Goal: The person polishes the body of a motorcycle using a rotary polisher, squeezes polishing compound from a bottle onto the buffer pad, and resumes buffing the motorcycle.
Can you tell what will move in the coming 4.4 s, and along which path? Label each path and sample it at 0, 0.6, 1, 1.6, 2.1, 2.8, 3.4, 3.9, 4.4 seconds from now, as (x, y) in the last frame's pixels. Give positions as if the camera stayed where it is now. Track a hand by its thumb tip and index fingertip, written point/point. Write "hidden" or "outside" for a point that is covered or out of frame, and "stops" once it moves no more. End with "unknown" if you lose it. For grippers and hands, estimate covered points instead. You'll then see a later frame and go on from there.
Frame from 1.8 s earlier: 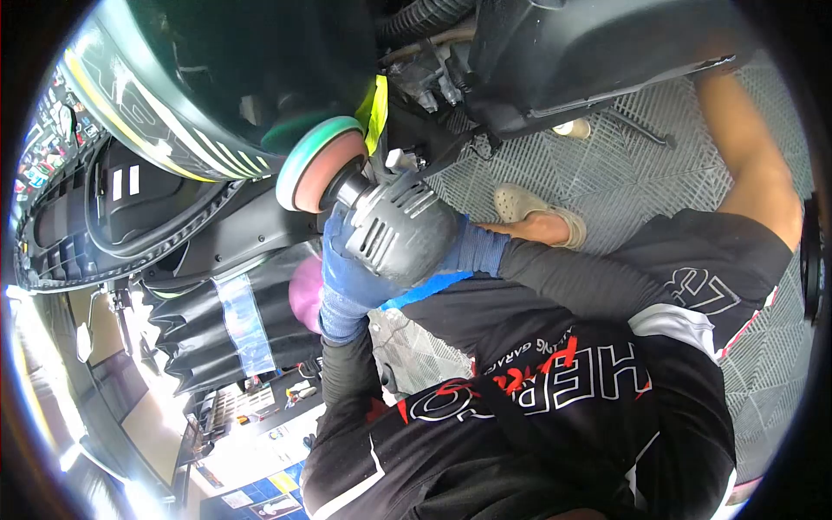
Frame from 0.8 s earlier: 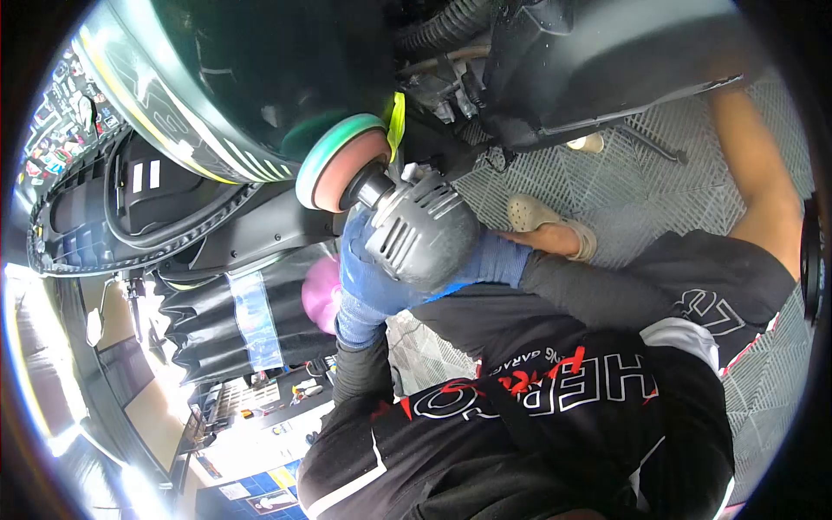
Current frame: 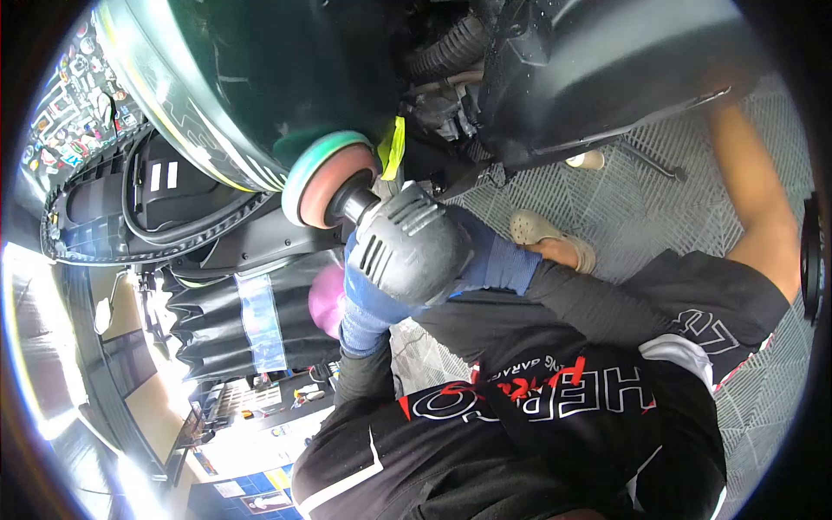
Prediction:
rotary polisher with green pad: (393, 231) (397, 226) (408, 190) (496, 15) (505, 104) (572, 29) (543, 132) (567, 88) (517, 174)
left hand: (438, 269)/(422, 211) (457, 276)/(440, 208) (467, 269)/(436, 184) (556, 198)/(483, 59) (537, 216)/(481, 135) (566, 201)/(479, 76) (575, 229)/(493, 128) (592, 245)/(507, 85) (580, 206)/(568, 151)

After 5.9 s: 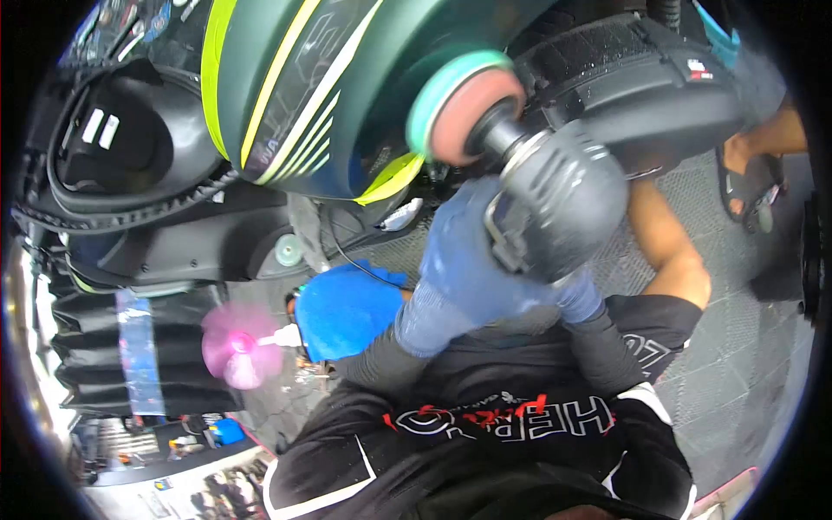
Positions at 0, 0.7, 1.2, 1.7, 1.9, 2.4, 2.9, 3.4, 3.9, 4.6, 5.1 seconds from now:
rotary polisher with green pad: (541, 182) (440, 205) (624, 92) (441, 226) (405, 249) (423, 244) (532, 153) (472, 201) (638, 127) (716, 25) (721, 23)
left hand: (547, 280)/(517, 182) (509, 285)/(472, 209) (661, 199)/(623, 118) (470, 319)/(427, 229) (416, 329)/(377, 245) (429, 320)/(393, 228) (507, 297)/(485, 207) (523, 280)/(516, 214) (681, 206)/(673, 127) (780, 166)/(742, 66) unknown
right hand: (525, 219)/(507, 197) (430, 277)/(415, 238) (553, 234)/(558, 155) (428, 272)/(400, 248) (379, 300)/(370, 258) (376, 298)/(371, 250) (443, 257)/(466, 204) (489, 261)/(512, 197) (665, 214)/(679, 102) (716, 167)/(704, 100) (729, 159)/(701, 53)

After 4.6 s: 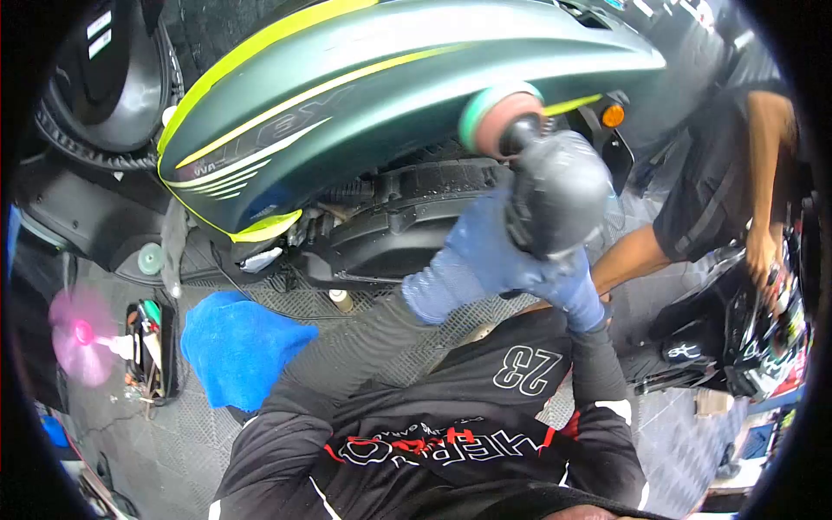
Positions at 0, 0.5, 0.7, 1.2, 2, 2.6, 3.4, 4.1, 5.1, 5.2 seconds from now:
rotary polisher with green pad: (549, 175) (556, 173) (552, 185) (537, 200) (491, 210) (611, 157) (430, 206) (550, 161) (490, 191) (473, 204)
left hand: (561, 267)/(550, 203) (583, 268)/(567, 187) (562, 271)/(554, 184) (555, 279)/(559, 212) (500, 309)/(523, 246) (632, 236)/(623, 193) (471, 301)/(472, 236) (569, 263)/(557, 189) (467, 291)/(472, 254) (463, 292)/(468, 253)
right hand: (518, 274)/(519, 227) (528, 268)/(534, 194) (527, 239)/(511, 202) (525, 275)/(522, 209) (540, 264)/(512, 197) (569, 205)/(550, 184) (482, 297)/(466, 207) (551, 222)/(544, 186) (513, 311)/(494, 223) (488, 315)/(468, 227)

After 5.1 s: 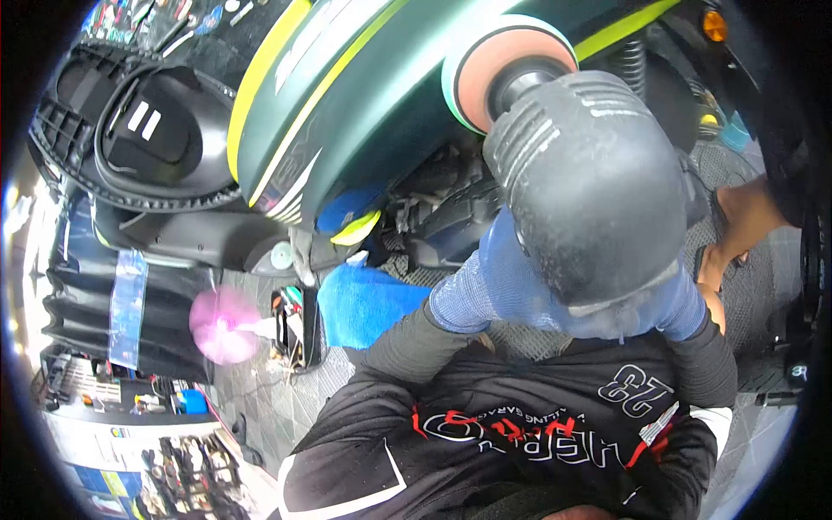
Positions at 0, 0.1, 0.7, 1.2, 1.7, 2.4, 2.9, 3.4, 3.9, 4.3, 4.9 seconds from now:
rotary polisher with green pad: (575, 162) (552, 185) (394, 288) (443, 255) (687, 108) (487, 258) (401, 290) (495, 213) (611, 157) (502, 235) (472, 263)
left hand: (562, 289)/(573, 239) (556, 291)/(566, 239) (470, 316)/(468, 274) (521, 271)/(518, 214) (674, 241)/(686, 162) (497, 312)/(512, 262) (455, 337)/(472, 283) (563, 256)/(577, 179) (626, 228)/(627, 147) (506, 296)/(518, 232) (472, 312)/(482, 256)
right hand: (588, 338)/(563, 220) (551, 344)/(532, 227) (430, 347)/(421, 247) (492, 329)/(484, 218) (621, 293)/(620, 196) (482, 359)/(468, 255) (438, 339)/(427, 256) (528, 335)/(501, 244) (574, 332)/(564, 242) (487, 298)/(469, 230) (462, 339)/(449, 256)

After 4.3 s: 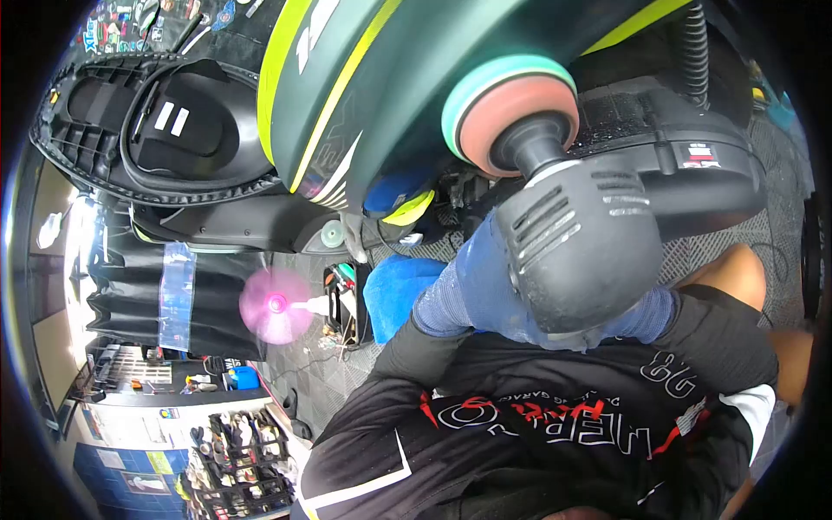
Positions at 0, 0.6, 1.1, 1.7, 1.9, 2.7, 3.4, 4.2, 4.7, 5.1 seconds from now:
rotary polisher with green pad: (568, 221) (534, 248) (609, 198) (701, 142) (611, 196) (462, 261) (495, 248) (565, 205) (653, 151) (668, 102)
left hand: (572, 290)/(585, 217) (534, 303)/(545, 239) (591, 284)/(600, 208) (713, 237)/(680, 110) (613, 308)/(637, 193) (493, 341)/(464, 235) (570, 358)/(537, 267) (509, 176)/(528, 244) (735, 274)/(723, 201) (752, 178)/(700, 126)
right hand: (552, 292)/(532, 215) (522, 331)/(510, 241) (605, 322)/(602, 190) (650, 224)/(623, 188) (596, 229)/(565, 215) (451, 284)/(423, 257) (524, 349)/(498, 217) (557, 326)/(556, 156) (609, 303)/(611, 124) (643, 301)/(657, 101)

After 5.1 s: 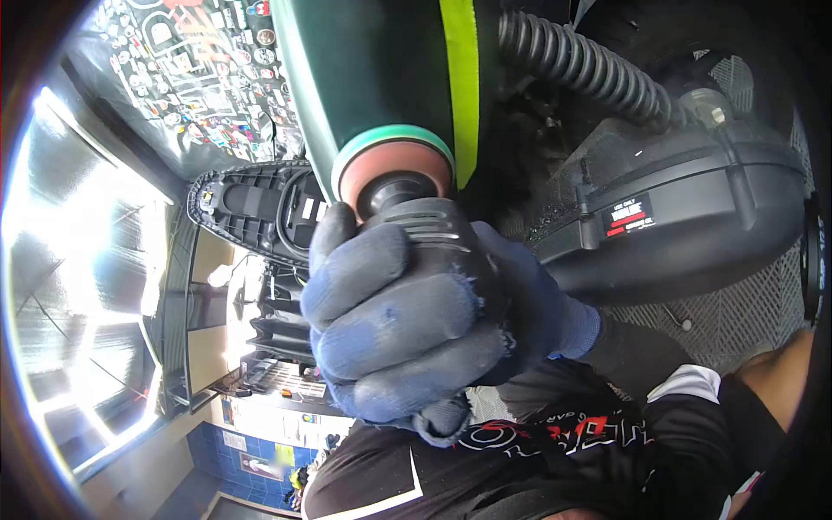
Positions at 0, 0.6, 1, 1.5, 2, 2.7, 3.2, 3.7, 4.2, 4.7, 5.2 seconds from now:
rotary polisher with green pad: (429, 247) (428, 285) (415, 257) (415, 176) (460, 83) (417, 259) (420, 320) (416, 300) (408, 261) (400, 256) (420, 318)
left hand: (392, 310)/(343, 303) (351, 295)/(337, 299) (307, 274)/(284, 275) (411, 378)/(218, 297) unknown
right hand: (443, 364)/(419, 252) (454, 375)/(439, 249) (454, 376)/(432, 220) (446, 369)/(423, 175) (442, 362)/(430, 134) (451, 372)/(434, 232) (465, 369)/(446, 283) (466, 361)/(446, 260) (451, 360)/(436, 228) (450, 361)/(434, 217) (474, 375)/(462, 283)

